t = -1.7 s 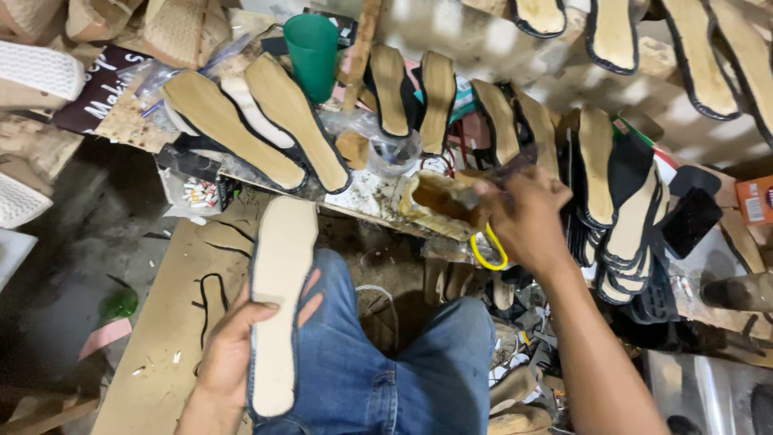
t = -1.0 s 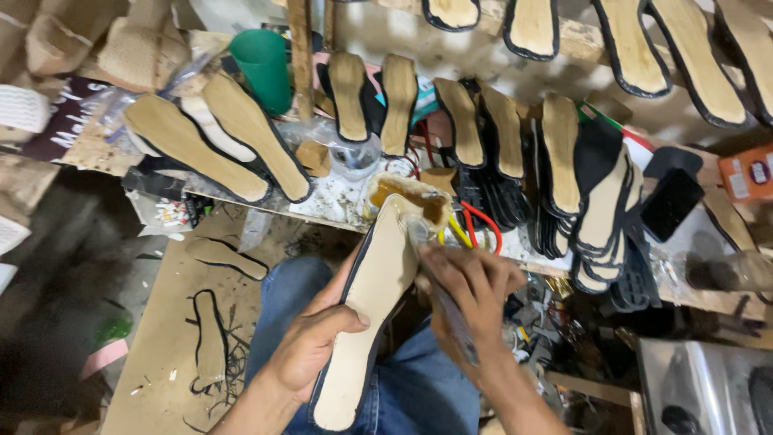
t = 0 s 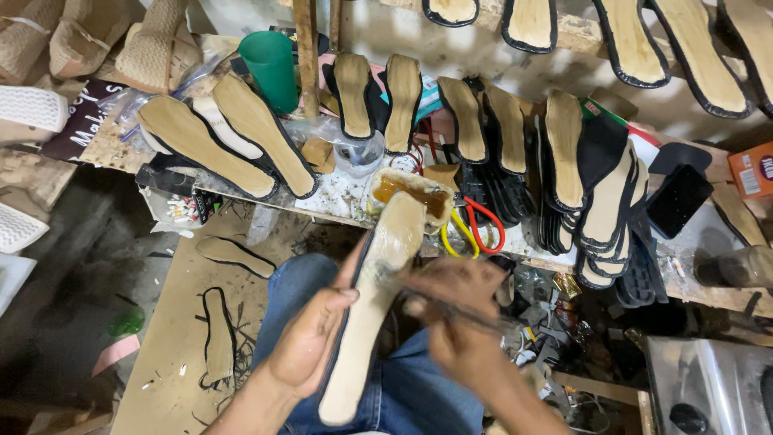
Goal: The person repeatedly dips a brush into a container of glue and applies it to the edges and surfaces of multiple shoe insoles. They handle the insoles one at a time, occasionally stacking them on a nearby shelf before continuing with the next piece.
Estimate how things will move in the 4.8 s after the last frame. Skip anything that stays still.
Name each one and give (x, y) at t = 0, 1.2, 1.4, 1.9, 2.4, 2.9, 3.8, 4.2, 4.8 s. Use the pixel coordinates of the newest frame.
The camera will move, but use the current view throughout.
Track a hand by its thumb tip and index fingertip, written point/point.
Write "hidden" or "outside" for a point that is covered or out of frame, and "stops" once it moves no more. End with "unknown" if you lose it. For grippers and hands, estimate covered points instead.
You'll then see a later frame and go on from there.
glue brush with dark handle: (441, 302) (448, 257) (435, 277) (435, 286) (409, 283) (433, 319) (413, 302) (411, 303) (438, 286)
tan insole with black edging: (372, 304) (364, 308) (367, 303) (354, 290) (360, 295) (326, 253) (360, 231) (353, 232) (364, 232)
left hand: (349, 296)/(378, 239) (349, 275)/(377, 240) (340, 262)/(378, 245) (337, 267)/(357, 217) (329, 252)/(373, 241) (302, 232)/(308, 200) (333, 216)/(354, 190) (323, 225)/(351, 197) (334, 245)/(348, 191)
right hand: (415, 301)/(404, 280) (416, 260)/(411, 246) (404, 281)/(398, 267) (424, 290)/(412, 282) (388, 301)/(375, 280) (425, 327)/(412, 316) (398, 307)/(387, 284) (385, 315)/(371, 292) (420, 287)/(413, 265)

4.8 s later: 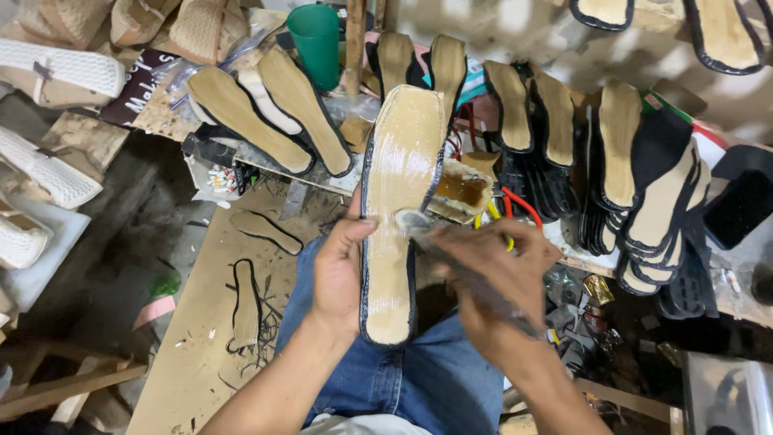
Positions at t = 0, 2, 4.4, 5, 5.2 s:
glue brush with dark handle: (469, 275) (554, 309) hidden (524, 327) (603, 306)
tan insole with black edging: (396, 215) (240, 291) (243, 265) stops
left hand: (366, 225)/(383, 172) (233, 294)/(227, 284) (285, 284)/(277, 271) (447, 295)/(456, 268) (544, 252)/(540, 219)
right hand: (450, 275)/(444, 252) (546, 305)/(545, 299) unknown

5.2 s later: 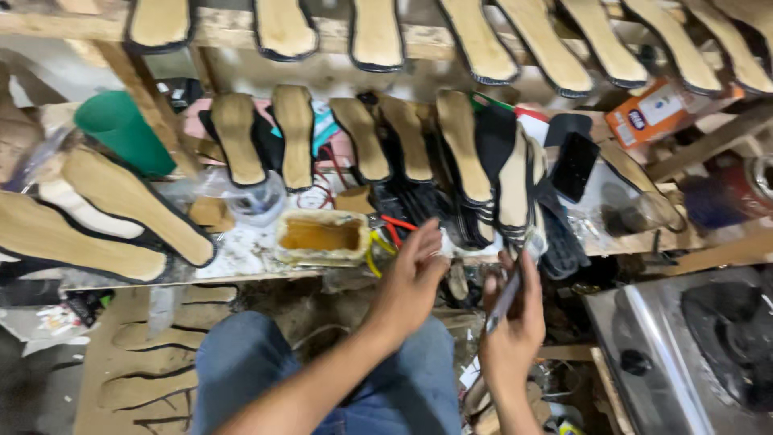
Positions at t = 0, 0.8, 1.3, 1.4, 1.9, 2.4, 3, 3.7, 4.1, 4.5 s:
glue brush with dark handle: (507, 290) (510, 173) (511, 167) (510, 167) (495, 146) (562, 168) (543, 195) (543, 192) (547, 195) (459, 303)
stack of beige insoles: (471, 215) (471, 215) (471, 215) (471, 215) (471, 215) (471, 215) (483, 173) (489, 187) (493, 245) (406, 280)
darker tan insole with black edging: (463, 145) (463, 145) (461, 130) (453, 126) (454, 127) (437, 122) (429, 125) stops
black insole: (494, 139) (494, 139) (494, 126) (488, 124) (499, 120) (535, 143) hidden hidden hidden hidden
left hand: (444, 259)/(432, 228) (462, 183)/(443, 166) (454, 169)/(455, 165) (444, 159)/(443, 157) (451, 170)/(449, 163) (427, 154)/(411, 142) (485, 189)/(437, 174) (476, 194)/(441, 182) (460, 289)/(444, 233) (394, 292)/(401, 259)
right hand: (489, 283)/(522, 253) (501, 184)/(521, 157) (495, 172)/(520, 151) (490, 171)/(519, 147) (477, 156)/(524, 129) (538, 189)/(583, 146) (525, 210)/(561, 175) (512, 216)/(563, 178) (494, 250)/(553, 210) (425, 337)/(483, 260)

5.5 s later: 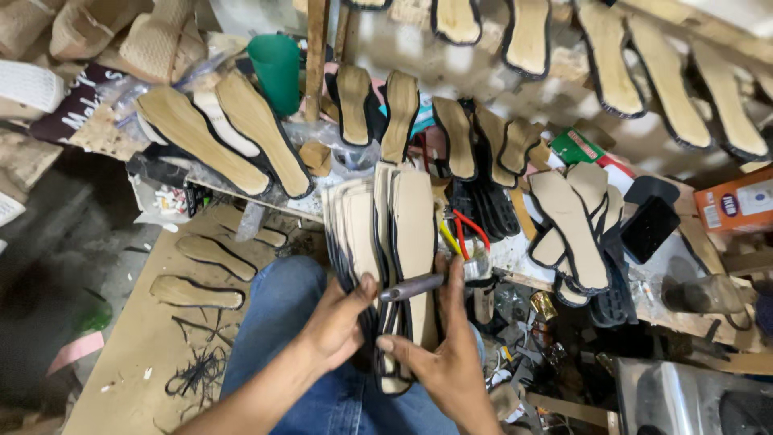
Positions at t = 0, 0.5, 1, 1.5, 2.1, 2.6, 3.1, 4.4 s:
glue brush with dark handle: (430, 282) (407, 284) (426, 267) (397, 265) (430, 260) (446, 221) (436, 265) hidden
stack of beige insoles: (386, 272) (361, 275) (346, 257) (342, 256) (353, 266) (393, 304) (380, 283) (475, 273)
left hand: (370, 279)/(381, 265) (338, 272)/(363, 256) (300, 259)/(356, 245) (307, 262)/(365, 245) (351, 269)/(372, 255) (394, 311)/(389, 275) (367, 274)/(367, 250) outside/(349, 13)
right hand: (385, 343)/(460, 260) (378, 349)/(437, 258) (388, 324)/(446, 243) (363, 330)/(430, 238) (410, 295)/(464, 240) (423, 261)/(489, 216) (425, 268)/(456, 241) (481, 324)/(526, 291)

